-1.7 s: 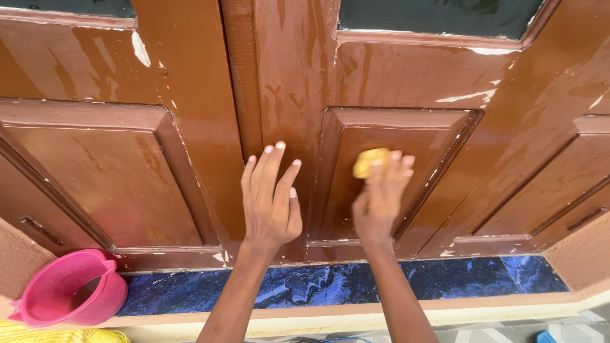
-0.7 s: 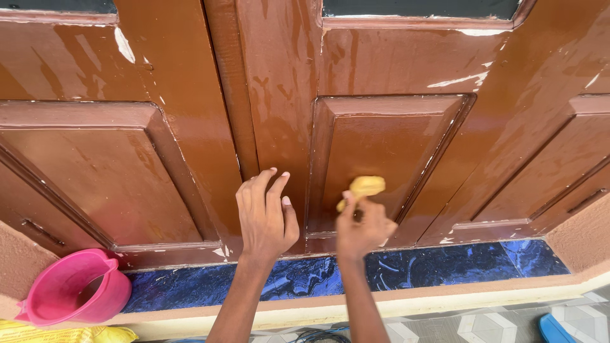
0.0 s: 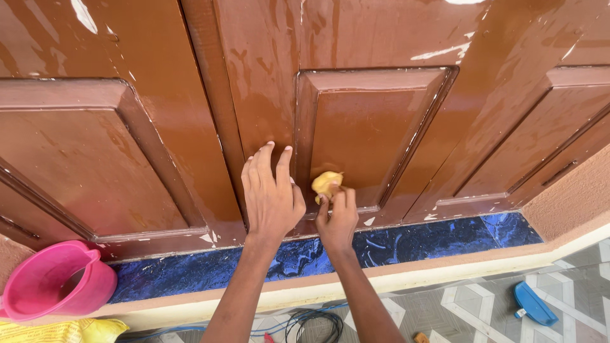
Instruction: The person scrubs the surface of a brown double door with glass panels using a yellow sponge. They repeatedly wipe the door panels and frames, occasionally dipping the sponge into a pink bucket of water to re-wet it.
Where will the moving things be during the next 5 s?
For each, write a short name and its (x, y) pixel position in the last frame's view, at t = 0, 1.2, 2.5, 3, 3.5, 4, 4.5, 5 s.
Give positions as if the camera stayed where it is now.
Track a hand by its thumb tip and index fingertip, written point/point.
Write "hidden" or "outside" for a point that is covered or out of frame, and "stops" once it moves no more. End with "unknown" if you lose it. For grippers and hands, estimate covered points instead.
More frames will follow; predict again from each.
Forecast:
yellow sponge: (327, 184) (329, 212) (297, 143) (295, 172) (295, 208) (335, 217) (387, 201) (434, 103)
left hand: (288, 183)/(284, 149) (293, 218)/(278, 173) (240, 126)/(236, 64) (262, 158)/(260, 112) (270, 202)/(269, 170) (279, 209)/(277, 177) (335, 189)/(332, 158) (344, 141)/(344, 104)
right hand: (329, 196)/(338, 185) (334, 217)/(340, 214) (293, 152)/(300, 132) (292, 183)/(297, 167) (292, 219)/(296, 205) (337, 227)/(336, 215) (386, 207)/(387, 195) (444, 104)/(454, 85)

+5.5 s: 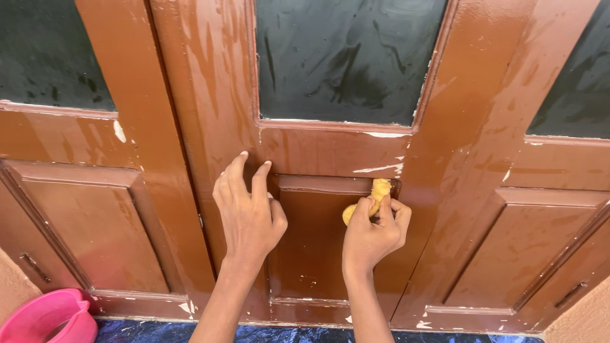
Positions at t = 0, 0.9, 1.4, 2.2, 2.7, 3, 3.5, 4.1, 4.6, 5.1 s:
yellow sponge: (373, 198) (351, 195) (368, 174) (413, 140) (285, 123) (345, 122) (211, 58) (184, 182) (191, 162) (171, 171)
left hand: (263, 198)/(264, 164) (231, 177)/(246, 151) (233, 166)/(239, 130) (270, 121)/(271, 73) (218, 108)/(225, 68) (176, 103)/(164, 65) (140, 104)/(127, 67) (135, 110)/(128, 75) (123, 128)/(123, 95) (72, 129)/(66, 99)
right hand: (373, 198)/(378, 192) (353, 192)/(359, 184) (374, 175)/(379, 159) (415, 147)/(422, 120) (264, 149)/(275, 116) (331, 127)/(350, 107) (211, 74)/(214, 35) (201, 178)/(176, 154) (214, 167)/(192, 148) (192, 182)/(177, 169)

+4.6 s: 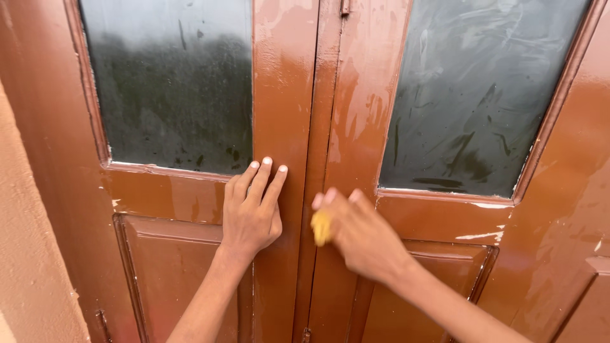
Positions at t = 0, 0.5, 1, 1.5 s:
yellow sponge: (322, 227) (305, 236) (319, 190) (353, 96)
left hand: (267, 195)/(279, 168) (233, 196)/(239, 172) (257, 185)/(260, 154) (289, 124)/(289, 74)
right hand: (342, 233)/(326, 215) (323, 247)/(314, 234) (331, 198)/(326, 188) (368, 113)/(351, 90)

